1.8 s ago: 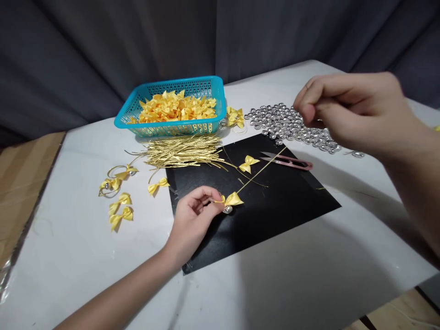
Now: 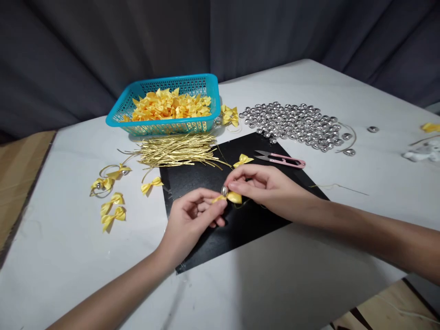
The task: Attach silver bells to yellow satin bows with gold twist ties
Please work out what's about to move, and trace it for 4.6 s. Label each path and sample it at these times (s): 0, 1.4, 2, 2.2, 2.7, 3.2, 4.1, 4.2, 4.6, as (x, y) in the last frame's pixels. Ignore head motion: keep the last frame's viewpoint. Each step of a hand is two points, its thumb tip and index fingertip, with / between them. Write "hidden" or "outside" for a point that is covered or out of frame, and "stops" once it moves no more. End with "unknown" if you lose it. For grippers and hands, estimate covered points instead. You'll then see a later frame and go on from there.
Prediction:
yellow satin bow with silver bell: (228, 196) (226, 202) (226, 198) (226, 205) (223, 199) (226, 202) (225, 197) (223, 195) (221, 194)
thin gold thread with needle: (242, 204) hidden (244, 205) (245, 205) (247, 205) (250, 198) (244, 202) (243, 202) (240, 204)
left hand: (229, 202)/(224, 202) (226, 200)/(224, 210) (220, 194)/(222, 205) (221, 196)/(221, 212) (216, 196)/(213, 188) (219, 195)/(223, 196) (222, 195)/(215, 193) (220, 193)/(210, 193) (226, 200)/(221, 185)
right hand: (226, 186)/(224, 184) (224, 199)/(226, 192) (223, 189)/(226, 192) (222, 203)/(226, 204) (233, 182)/(225, 169) (248, 176)/(240, 166) (222, 194)/(219, 189) (223, 192)/(221, 187) (225, 195)/(226, 189)

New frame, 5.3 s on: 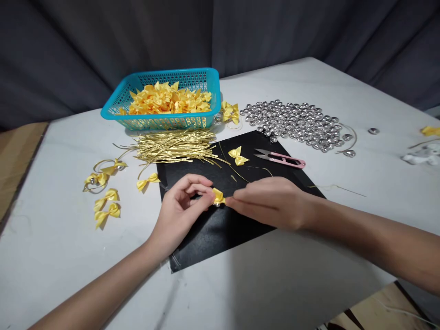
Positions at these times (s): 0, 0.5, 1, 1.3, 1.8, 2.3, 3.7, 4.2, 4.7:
thin gold thread with needle: (265, 171) (269, 183) (270, 180) (267, 172) (266, 171) (265, 170) (250, 189) (272, 192) (291, 194)
left hand: (217, 191)/(212, 185) (214, 191)/(199, 184) (220, 196)/(205, 193) (222, 195)/(203, 188) (222, 198)/(211, 189) (223, 199)/(217, 195) (220, 197)/(222, 184) (219, 198)/(223, 189) (227, 207)/(227, 189)
right hand: (235, 203)/(231, 209) (214, 223)/(223, 233) (212, 221)/(224, 224) (225, 217)/(231, 218) (220, 192)/(228, 195) (222, 179)/(228, 192) (266, 189)/(275, 200) unknown

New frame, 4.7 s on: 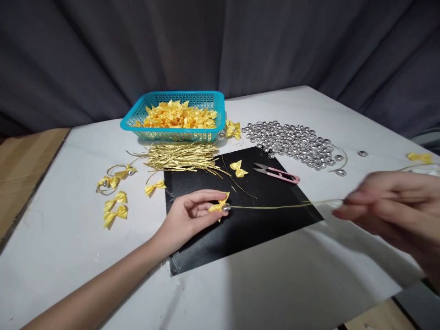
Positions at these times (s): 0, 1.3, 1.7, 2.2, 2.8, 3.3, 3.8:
yellow satin bow with silver bell: (221, 207) (221, 204) (219, 204) (215, 201) (214, 206) (222, 214) (218, 198)
thin gold thread with needle: (285, 206) (231, 212) (231, 212) (246, 205) (263, 198) (244, 220) (248, 225)
left hand: (227, 214)/(228, 197) (220, 205)/(225, 195) (221, 208)/(224, 193) (216, 202)/(220, 190) (216, 208)/(223, 194) (224, 216)/(226, 194) (219, 196)/(215, 194)
right hand: (357, 203)/(330, 203) (232, 207)/(228, 210) (234, 203)/(229, 207) unknown

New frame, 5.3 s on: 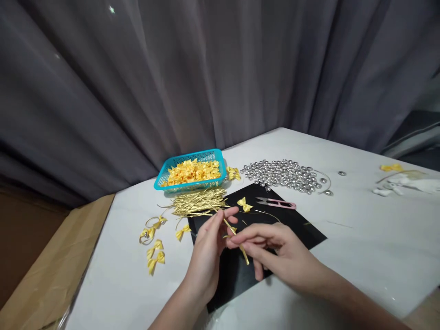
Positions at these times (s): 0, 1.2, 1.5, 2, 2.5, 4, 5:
gold twist tie: (236, 239) (236, 230) (235, 247) (228, 242) (228, 235) (231, 243) (227, 234)
left hand: (222, 208)/(235, 207) (223, 229)/(227, 254) (225, 235)/(215, 259) (224, 239)/(214, 256) (228, 234)/(229, 261) (224, 235)/(222, 252) (226, 228)/(229, 246)
right hand: (238, 249)/(228, 248) (241, 229)/(245, 239) (231, 230)/(238, 239) (222, 242)/(233, 246) (224, 236)/(234, 241) (222, 242)/(226, 238) (224, 238)/(228, 234)

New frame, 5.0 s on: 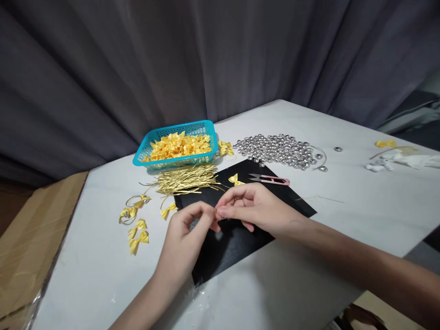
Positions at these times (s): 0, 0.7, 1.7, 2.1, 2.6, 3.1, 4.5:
yellow satin bow with silver bell: (220, 214) (220, 214) (223, 211) (228, 212) (227, 211) (224, 210) (211, 201)
thin gold thread with needle: hidden hidden (247, 215) hidden hidden hidden (233, 208)
gold twist tie: (217, 213) (219, 213) (237, 213) (237, 221) (236, 223) (234, 223) (223, 211)
left hand: (215, 206)/(219, 226) (217, 206)/(220, 224) (219, 213)/(221, 215) (230, 214)/(229, 215) (228, 213)/(228, 213) (230, 214)/(225, 215) (213, 207)/(196, 215)
right hand: (213, 218)/(218, 213) (216, 211)/(217, 212) (229, 207)/(238, 208) (233, 213)/(238, 219) (232, 210)/(234, 216) (233, 212)/(235, 219) (234, 207)/(236, 216)

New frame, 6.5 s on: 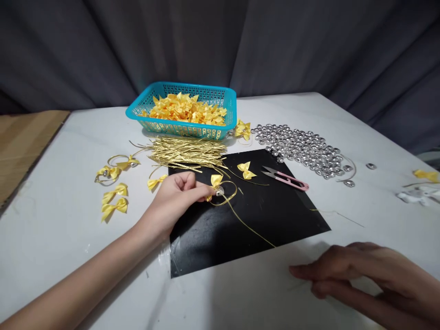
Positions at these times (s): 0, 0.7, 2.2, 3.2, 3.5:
yellow satin bow with silver bell: (216, 187) (220, 192) (231, 212) (227, 197) (230, 198)
thin gold thread with needle: (256, 233) (253, 236) (243, 230) (238, 237) (232, 234)
gold twist tie: (228, 195) (231, 204) (235, 227) (242, 195) (242, 194)
left hand: (213, 190)/(182, 192) (215, 200)/(191, 200) (236, 214)/(215, 211) (224, 201)/(194, 210) (226, 202)/(198, 210)
right hand: (310, 282)/(293, 273) (292, 227)/(291, 236) (250, 217)/(239, 219) (243, 222)/(243, 232) (239, 221)/(238, 225)

